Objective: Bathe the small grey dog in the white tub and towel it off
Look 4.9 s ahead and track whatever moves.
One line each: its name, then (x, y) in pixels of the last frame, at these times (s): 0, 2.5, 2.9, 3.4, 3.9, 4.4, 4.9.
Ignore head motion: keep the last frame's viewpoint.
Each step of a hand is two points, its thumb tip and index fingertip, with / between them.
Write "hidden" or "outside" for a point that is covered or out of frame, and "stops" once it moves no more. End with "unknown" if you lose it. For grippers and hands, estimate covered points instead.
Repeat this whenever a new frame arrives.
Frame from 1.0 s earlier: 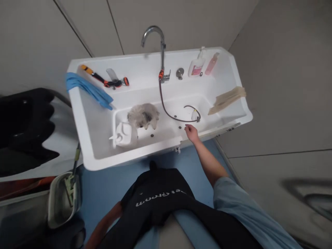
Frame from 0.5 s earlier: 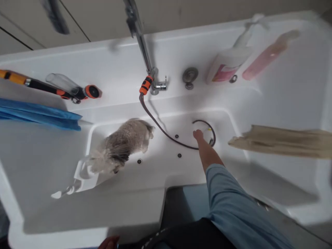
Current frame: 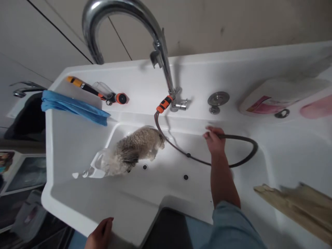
dark rubber water hose: (228, 166) (132, 176) (124, 211) (130, 205) (141, 178) (140, 173) (143, 172)
small grey dog: (134, 149) (134, 149) (134, 149) (133, 142) (138, 138) (132, 145) (132, 147)
left hand: (111, 221)/(114, 221) (122, 152)/(121, 153) (122, 155)/(124, 153) (126, 144)/(124, 141) (123, 141)/(120, 135) (109, 137)/(108, 139) (109, 134)/(110, 136)
right hand: (205, 130)/(207, 130) (113, 173)/(112, 171) (121, 165)/(124, 164) (125, 163)/(128, 162) (122, 152)/(122, 151) (115, 149)/(115, 149) (111, 147)/(109, 148)

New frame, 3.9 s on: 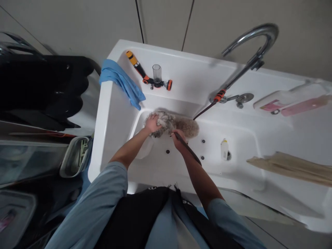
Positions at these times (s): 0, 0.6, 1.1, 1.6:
dark rubber water hose: (193, 154) (186, 151) (185, 151) (195, 154)
small grey dog: (174, 124) (171, 130) (171, 131) (163, 129)
left hand: (161, 126)/(160, 120) (149, 121)/(149, 123) (149, 118)/(150, 120) (172, 133)/(172, 128)
right hand: (172, 134)/(171, 133) (160, 131)/(160, 132) (153, 131)/(152, 131) (178, 131)/(178, 135)

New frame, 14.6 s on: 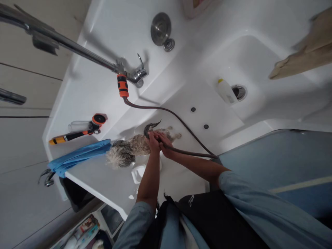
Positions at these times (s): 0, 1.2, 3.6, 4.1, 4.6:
dark rubber water hose: (200, 143) (207, 136) hidden (201, 140) (199, 136)
small grey dog: (139, 145) (137, 148) (138, 145) (145, 141) (144, 145)
left hand: (148, 128)/(153, 137) (155, 129)/(160, 140) (143, 120)/(150, 129) (146, 123)/(153, 131) (148, 127)/(154, 137)
right hand: (157, 138)/(157, 134) (170, 140)/(170, 141) unknown

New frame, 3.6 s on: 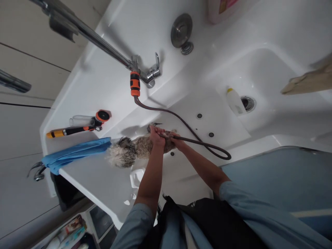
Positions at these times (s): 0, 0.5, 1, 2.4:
dark rubber water hose: hidden (207, 148) (203, 144) (221, 131)
small grey dog: (141, 147) (148, 144) (147, 148) (154, 152)
left hand: (149, 122)/(155, 131) (151, 125)/(157, 135) (153, 130)/(158, 141) (192, 171)/(190, 168)

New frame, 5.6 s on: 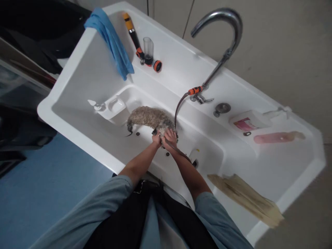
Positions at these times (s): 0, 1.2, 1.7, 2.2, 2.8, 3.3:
dark rubber water hose: (183, 154) (186, 166) (185, 160) (169, 171) (171, 161) (173, 160)
small grey dog: (152, 120) (157, 124) (158, 127) (163, 127) (164, 128) (167, 130)
right hand: (162, 139)/(160, 134) (163, 149)/(160, 144) (157, 147)/(155, 144) (171, 132)/(167, 131) (163, 137)/(163, 131) (164, 136)/(161, 135)

